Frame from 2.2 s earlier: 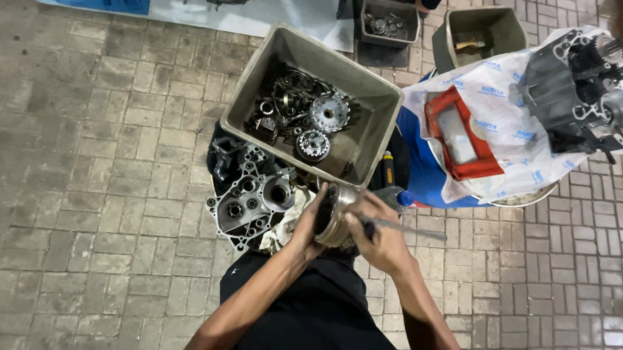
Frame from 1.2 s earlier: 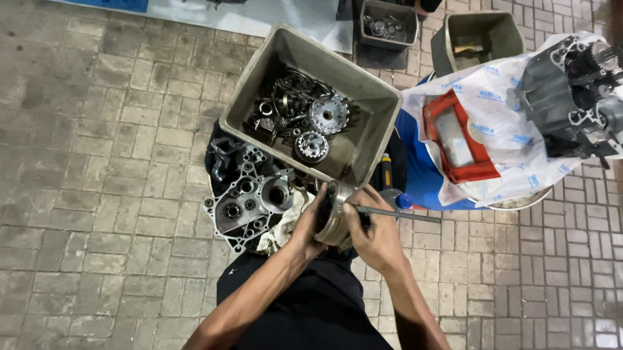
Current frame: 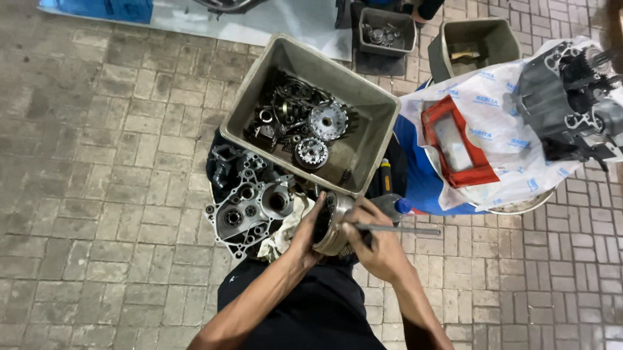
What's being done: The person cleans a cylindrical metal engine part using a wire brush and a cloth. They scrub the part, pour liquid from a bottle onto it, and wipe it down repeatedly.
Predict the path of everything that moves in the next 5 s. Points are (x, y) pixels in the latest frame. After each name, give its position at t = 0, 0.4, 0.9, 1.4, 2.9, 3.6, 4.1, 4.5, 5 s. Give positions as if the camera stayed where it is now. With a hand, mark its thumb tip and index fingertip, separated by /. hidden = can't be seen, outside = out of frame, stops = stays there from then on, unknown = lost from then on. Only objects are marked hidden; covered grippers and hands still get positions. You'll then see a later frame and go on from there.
cylindrical metal flywheel: (333, 224) (333, 224) (331, 223) (330, 223) (337, 251) (334, 231) (335, 226) (333, 233) (331, 221)
long thin metal tool: (394, 229) (395, 224) (391, 223) (390, 232) (384, 211) (335, 203) (339, 219) (342, 230) (345, 240)
left hand: (325, 189)/(344, 205) (325, 189)/(344, 202) (325, 186)/(345, 201) (326, 189)/(344, 203) (326, 219)/(344, 223) (339, 260)/(323, 232) (346, 245)/(337, 228) (300, 220)/(321, 225) (298, 212)/(306, 217)
right hand: (340, 226)/(344, 232) (343, 218)/(345, 228) (341, 208)/(342, 219) (334, 227)/(340, 234) (358, 204)/(349, 209) (347, 196)/(339, 201) (357, 213)/(345, 213) (353, 209)/(341, 213) (334, 252)/(346, 252)

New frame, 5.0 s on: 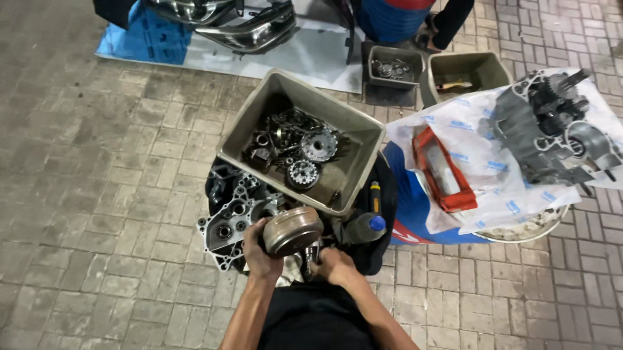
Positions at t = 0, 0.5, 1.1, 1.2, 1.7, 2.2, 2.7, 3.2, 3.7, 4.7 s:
cylindrical metal flywheel: (292, 230) (300, 221) (312, 209) (312, 202) (309, 188) (309, 176) (307, 176) (303, 180) (298, 171) (295, 173)
clear plastic bottle with blue cap: (362, 228) (356, 227) (410, 188) (408, 178) (378, 147) (388, 127) (394, 124) (402, 126) (380, 197) (355, 207)
left hand: (260, 220)/(268, 225) (266, 212)/(281, 228) (280, 203)/(294, 204) (280, 193)/(297, 195) (291, 175)/(305, 183) (296, 161)/(301, 174) (282, 158)/(295, 164) (273, 161)/(290, 164) (272, 150)/(282, 158) (269, 157)/(279, 161)
right hand: (306, 266)/(320, 267) (367, 236)/(342, 236) (437, 182)/(428, 168) (424, 174)/(435, 157) (362, 167)/(409, 141) (373, 156)/(420, 132) (389, 156)/(432, 139) (394, 156)/(438, 144) (390, 208)/(367, 200) (285, 242)/(296, 219)

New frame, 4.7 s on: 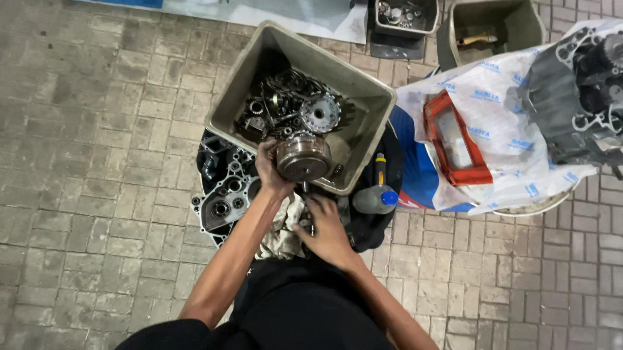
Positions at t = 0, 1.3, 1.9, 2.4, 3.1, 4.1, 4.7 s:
cylindrical metal flywheel: (303, 158) (316, 195) (319, 196) (314, 198) (320, 204) (310, 219) (314, 215)
stained white cloth: (288, 224) (312, 196) (314, 198) (317, 188) (336, 179) (336, 204) (342, 191)
left hand: (273, 140)/(284, 146) (290, 194)/(295, 182) (282, 187)/(291, 184) (297, 184)/(306, 184) (270, 175)/(312, 189) (263, 193)/(302, 211) (262, 194)/(298, 218)
right hand: (293, 226)/(304, 200) (292, 224)/(297, 225) (285, 224)/(291, 223) (294, 215)/(299, 219) (344, 193)/(332, 189) (327, 215)/(334, 214) (342, 194)/(348, 195)

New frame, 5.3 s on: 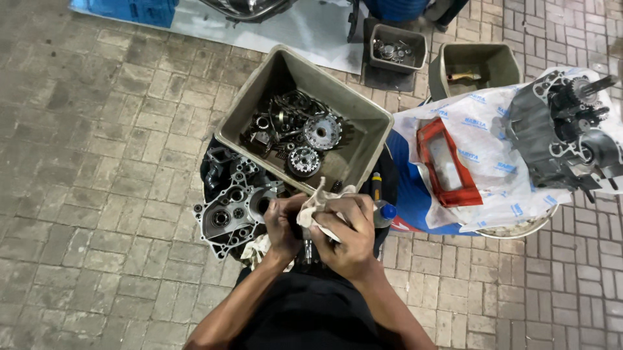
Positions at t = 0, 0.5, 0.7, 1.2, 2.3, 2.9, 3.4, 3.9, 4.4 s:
cylindrical metal flywheel: (319, 224) (317, 226) (313, 229) (312, 228) (319, 216) (334, 225) (325, 235) (330, 236) (328, 241)
stained white cloth: (325, 209) (347, 203) (322, 213) (342, 205) (329, 192) (319, 209) (326, 187) (329, 203) (311, 244)
left hand: (275, 199)/(311, 220) (252, 203)/(288, 229) (266, 207)/(302, 234) (254, 197)/(289, 221) (269, 172)/(319, 198) (307, 180)/(310, 164) (325, 178)/(324, 195) (335, 200)/(329, 207) (328, 224)/(347, 223)
right hand: (310, 222)/(315, 220) (358, 208)/(353, 219) (304, 233)/(309, 234) (353, 238)/(352, 211) (345, 201)/(332, 214) (343, 186)/(324, 188) (345, 185)/(321, 185) (331, 192)/(304, 193) (328, 196)/(298, 201)

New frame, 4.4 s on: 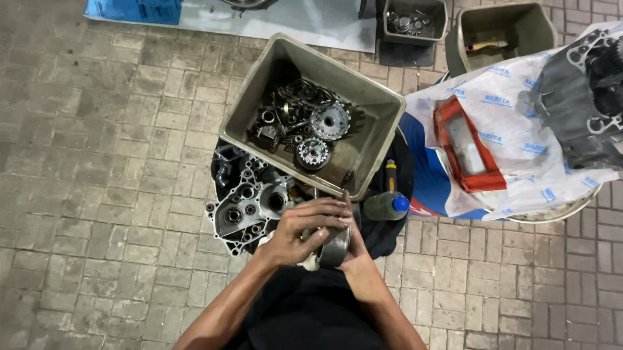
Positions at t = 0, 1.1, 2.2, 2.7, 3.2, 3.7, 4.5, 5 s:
cylindrical metal flywheel: (334, 241) (336, 226) (313, 216) (313, 233) (302, 225) (292, 217) (295, 221) (288, 223)
stained white cloth: (313, 248) (349, 202) (326, 213) (306, 245) (271, 255) (272, 255) (259, 246) (213, 275)
left hand: (330, 227)/(351, 224) (310, 192)/(359, 173) (301, 188)/(323, 193) (303, 200)/(320, 205) (280, 185)/(304, 185) (273, 191)/(293, 188) (275, 197)/(295, 201) (271, 190)/(299, 187)
right hand: (335, 193)/(305, 199) (359, 182)/(325, 187) (322, 222)/(328, 198) (317, 244)/(324, 234) (294, 253)/(303, 239) (301, 252)/(303, 219) (311, 223)/(315, 188) (290, 241)/(292, 205)

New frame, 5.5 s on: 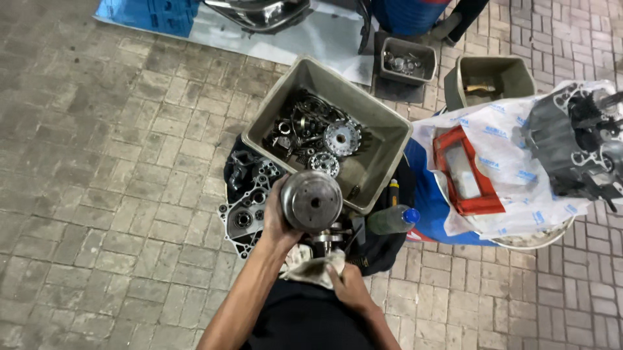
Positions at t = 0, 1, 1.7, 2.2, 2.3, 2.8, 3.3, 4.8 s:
cylindrical metal flywheel: (311, 201) (322, 233) (335, 241) (350, 236) (351, 231) (349, 225) (356, 214) (346, 232)
long thin metal tool: (352, 239) (363, 253) (393, 252) (383, 251) (383, 251) (387, 249) (391, 247) (404, 254)
stained white cloth: (316, 269) (316, 255) (316, 255) (316, 255) (316, 255) (316, 255) (316, 255) hidden
left hand: (282, 178)/(303, 178) (303, 201)/(321, 209) (320, 206)/(331, 220) (334, 210)/(341, 222) (336, 209)/(345, 218) (332, 209)/(342, 214) (329, 188)/(330, 212) (329, 203)/(340, 226)
right hand: (327, 265)/(332, 278) (356, 244)/(356, 247) (386, 222)/(370, 211) (372, 213)/(360, 221) (367, 216)/(358, 224) (356, 224)/(355, 235) (382, 203)/(365, 191) (353, 229)/(356, 226)

